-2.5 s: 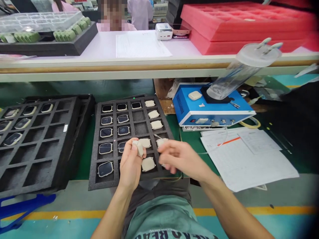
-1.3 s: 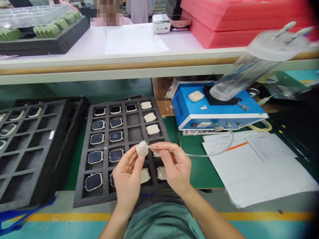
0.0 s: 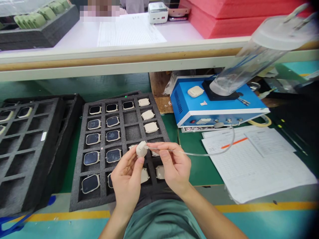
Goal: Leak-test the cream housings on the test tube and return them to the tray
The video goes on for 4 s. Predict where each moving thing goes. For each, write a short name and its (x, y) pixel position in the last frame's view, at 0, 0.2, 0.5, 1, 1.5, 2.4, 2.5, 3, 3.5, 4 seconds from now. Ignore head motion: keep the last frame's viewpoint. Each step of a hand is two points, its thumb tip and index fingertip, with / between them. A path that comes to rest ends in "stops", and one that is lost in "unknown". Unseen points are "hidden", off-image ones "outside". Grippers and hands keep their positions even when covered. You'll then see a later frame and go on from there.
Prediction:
cream watch housing: (142, 149) (142, 149) (142, 149) (141, 147) (142, 147) (142, 150) (142, 150) (142, 147) (142, 148) (137, 144)
clear flexible test tube: (207, 155) (208, 154) (211, 154) (220, 152) (220, 153) (214, 156) (214, 156) (220, 153) (223, 152) (229, 160)
left hand: (144, 155)/(138, 146) (145, 155)/(139, 147) (145, 156)/(138, 146) (144, 153)/(136, 145) (146, 153)/(137, 144) (145, 157)/(141, 146) (145, 157)/(140, 146) (146, 156)/(138, 145) (145, 155)/(137, 145) (133, 145)/(134, 136)
right hand: (162, 150)/(157, 149) (162, 150)/(156, 149) (162, 149)/(157, 148) (164, 148)/(157, 146) (164, 148)/(157, 146) (162, 150)/(156, 149) (162, 150)/(156, 149) (163, 147)/(155, 146) (164, 147)/(155, 146) (170, 150)/(160, 149)

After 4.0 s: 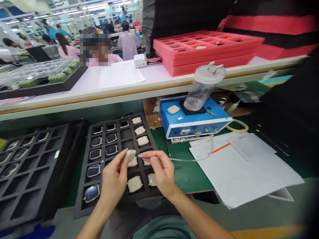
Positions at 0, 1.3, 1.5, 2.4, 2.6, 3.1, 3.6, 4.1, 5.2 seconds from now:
cream watch housing: (131, 155) (129, 147) stops
cream watch housing: (124, 123) (136, 158) (133, 159) (136, 159) (136, 159) (135, 158) (134, 157) (135, 157) (137, 159)
clear flexible test tube: (192, 160) (187, 163) (187, 164) (184, 162) (184, 162) (186, 161) (189, 160) (189, 160) (187, 162)
left hand: (127, 155)/(128, 149) (135, 161)/(129, 150) (135, 159)/(131, 152) (137, 161)/(132, 156) (137, 162)/(132, 157) (136, 160)/(130, 155) (136, 159)/(129, 155) (136, 159)/(129, 155) (138, 161)/(132, 156)

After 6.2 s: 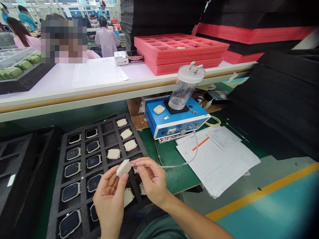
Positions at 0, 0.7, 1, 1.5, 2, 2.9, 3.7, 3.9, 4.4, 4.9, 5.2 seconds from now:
cream watch housing: (124, 168) (112, 142) stops
cream watch housing: hidden outside outside (35, 200) (120, 173) (128, 171) stops
clear flexible test tube: (181, 165) (184, 171) (180, 174) (171, 177) (181, 173) (174, 169) (175, 169) (176, 167) (179, 164) stops
left hand: (126, 173)/(118, 168) (106, 154)/(108, 146) (37, 216)/(47, 207) outside (123, 176)/(116, 170) (131, 177)/(127, 168) stops
right hand: (139, 166)/(133, 166) (140, 171)/(137, 172) (137, 175)/(136, 173) (134, 180)/(136, 175) (142, 171)/(139, 171) (139, 174)/(134, 175) (139, 174)/(134, 174) (138, 173)/(133, 173) stops

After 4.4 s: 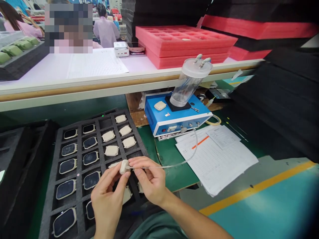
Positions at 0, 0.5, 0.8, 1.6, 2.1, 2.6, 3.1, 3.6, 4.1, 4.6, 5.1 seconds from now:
cream watch housing: (124, 167) (125, 167) (124, 167) (125, 167) (119, 159) (112, 141) (107, 124) stops
cream watch housing: (90, 209) (90, 209) (90, 209) (90, 209) (90, 209) (90, 209) (100, 197) (125, 168) stops
clear flexible test tube: (180, 163) (180, 165) (180, 164) (180, 164) (186, 170) (183, 171) (181, 171) (178, 168) (177, 168) (177, 168) (179, 164)
left hand: (128, 172)/(124, 162) (128, 173)/(125, 163) (128, 173)/(125, 163) (128, 172)/(125, 163) (114, 158)/(115, 149) unknown

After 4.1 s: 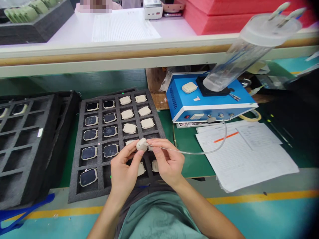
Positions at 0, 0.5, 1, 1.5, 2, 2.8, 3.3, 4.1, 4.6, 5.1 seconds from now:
cream watch housing: (142, 144) (142, 144) (141, 143) (141, 143) (141, 143) (141, 143) (141, 143) (125, 153) (110, 182) (108, 178)
cream watch housing: (111, 150) (111, 150) (111, 150) (111, 150) (111, 150) (111, 150) (111, 150) (111, 150) (111, 150) (136, 146)
clear flexible test tube: (202, 153) (202, 153) (205, 149) (207, 149) (207, 148) (206, 149) (206, 149) (209, 156) (206, 159) (206, 156)
left hand: (143, 150)/(141, 141) (143, 150)/(141, 141) (143, 149)/(140, 141) (144, 148)/(139, 140) (144, 148)/(138, 140) (144, 149)/(139, 140) (142, 150)/(139, 140) (120, 158)/(127, 147) (105, 170)/(113, 166) (133, 148)/(132, 140)

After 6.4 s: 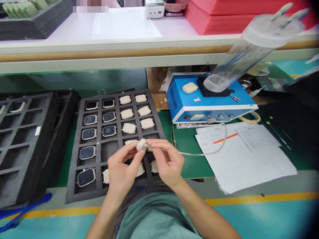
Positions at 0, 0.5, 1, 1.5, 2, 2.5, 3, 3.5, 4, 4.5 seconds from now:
cream watch housing: (142, 145) (141, 144) (141, 143) (141, 143) (141, 145) (141, 144) (141, 143) (112, 153) (110, 150) (110, 150)
cream watch housing: (109, 130) (109, 130) (109, 130) (109, 130) (109, 130) (109, 130) (109, 130) (109, 130) (110, 131) (142, 146)
clear flexible test tube: (202, 155) (206, 151) (208, 151) (207, 151) (205, 153) (207, 151) (207, 151) (207, 157) (207, 158) (206, 156)
left hand: (145, 150)/(143, 143) (143, 149)/(140, 141) (144, 149)/(140, 141) (144, 150)/(140, 142) (144, 151)/(141, 143) (144, 149)/(140, 141) (144, 149)/(140, 141) (105, 150)/(117, 146) (108, 134)/(113, 133) (143, 151)/(142, 145)

